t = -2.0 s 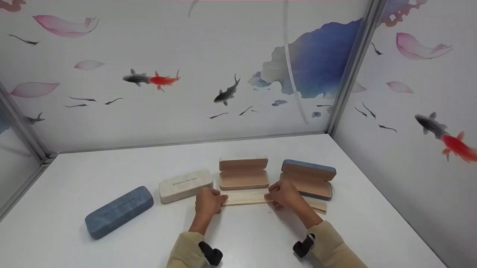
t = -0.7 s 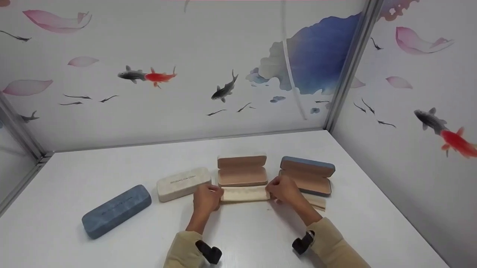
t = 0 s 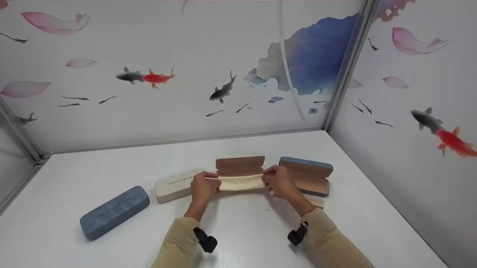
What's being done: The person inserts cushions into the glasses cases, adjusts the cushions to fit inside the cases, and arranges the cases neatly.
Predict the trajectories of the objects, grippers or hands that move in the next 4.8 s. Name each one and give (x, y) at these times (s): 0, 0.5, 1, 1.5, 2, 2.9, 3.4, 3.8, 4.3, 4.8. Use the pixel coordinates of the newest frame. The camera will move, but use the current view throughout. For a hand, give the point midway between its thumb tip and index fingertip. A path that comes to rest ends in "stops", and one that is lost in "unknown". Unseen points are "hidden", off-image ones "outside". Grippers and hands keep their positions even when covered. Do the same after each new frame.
left hand: (223, 180) (221, 173) (222, 172) (221, 173) (220, 170) (223, 158) (223, 160) (222, 160) (225, 164) (226, 167)
right hand: (266, 176) (265, 170) (265, 167) (264, 170) (266, 167) (263, 154) (260, 159) (263, 156) (263, 164) (264, 167)

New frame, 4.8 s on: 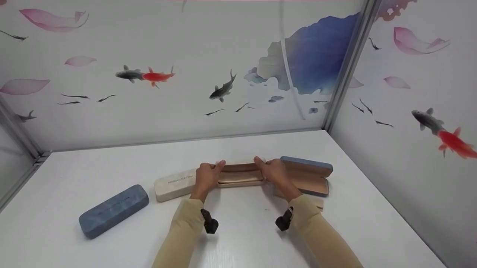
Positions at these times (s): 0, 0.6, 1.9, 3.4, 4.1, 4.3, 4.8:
folded beige cloth cushion: (316, 203) (316, 203) (316, 203) (316, 203) (316, 203) (316, 203) (299, 198)
left hand: (226, 166) (225, 167) (225, 180) (246, 168) (275, 182) (278, 186) (278, 187)
right hand: (263, 166) (263, 171) (263, 172) (294, 170) (316, 187) (320, 190) (323, 201)

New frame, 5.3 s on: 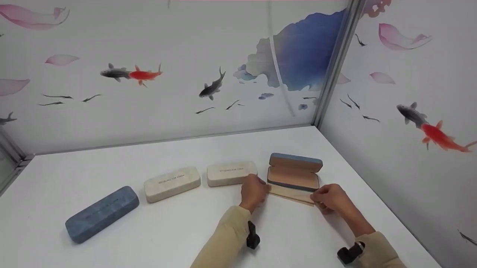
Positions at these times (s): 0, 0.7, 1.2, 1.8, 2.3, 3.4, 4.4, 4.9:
folded beige cloth cushion: (291, 194) (293, 191) (292, 181) (293, 176) (294, 177) stops
left hand: (269, 187) (273, 186) (273, 173) (274, 170) (276, 171) (274, 160) (279, 160) (280, 161)
right hand: (315, 197) (316, 195) (315, 183) (317, 174) (317, 175) (325, 163) (318, 165) (317, 168)

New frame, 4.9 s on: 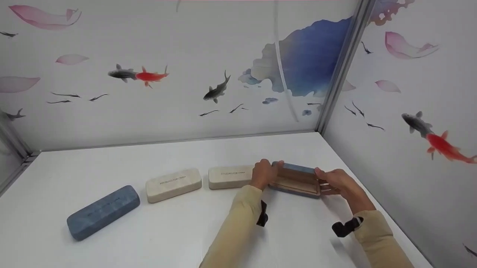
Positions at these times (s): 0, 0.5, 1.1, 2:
left hand: (281, 166) (282, 173) (280, 178) (280, 181)
right hand: (319, 175) (321, 179) (320, 184) (320, 186)

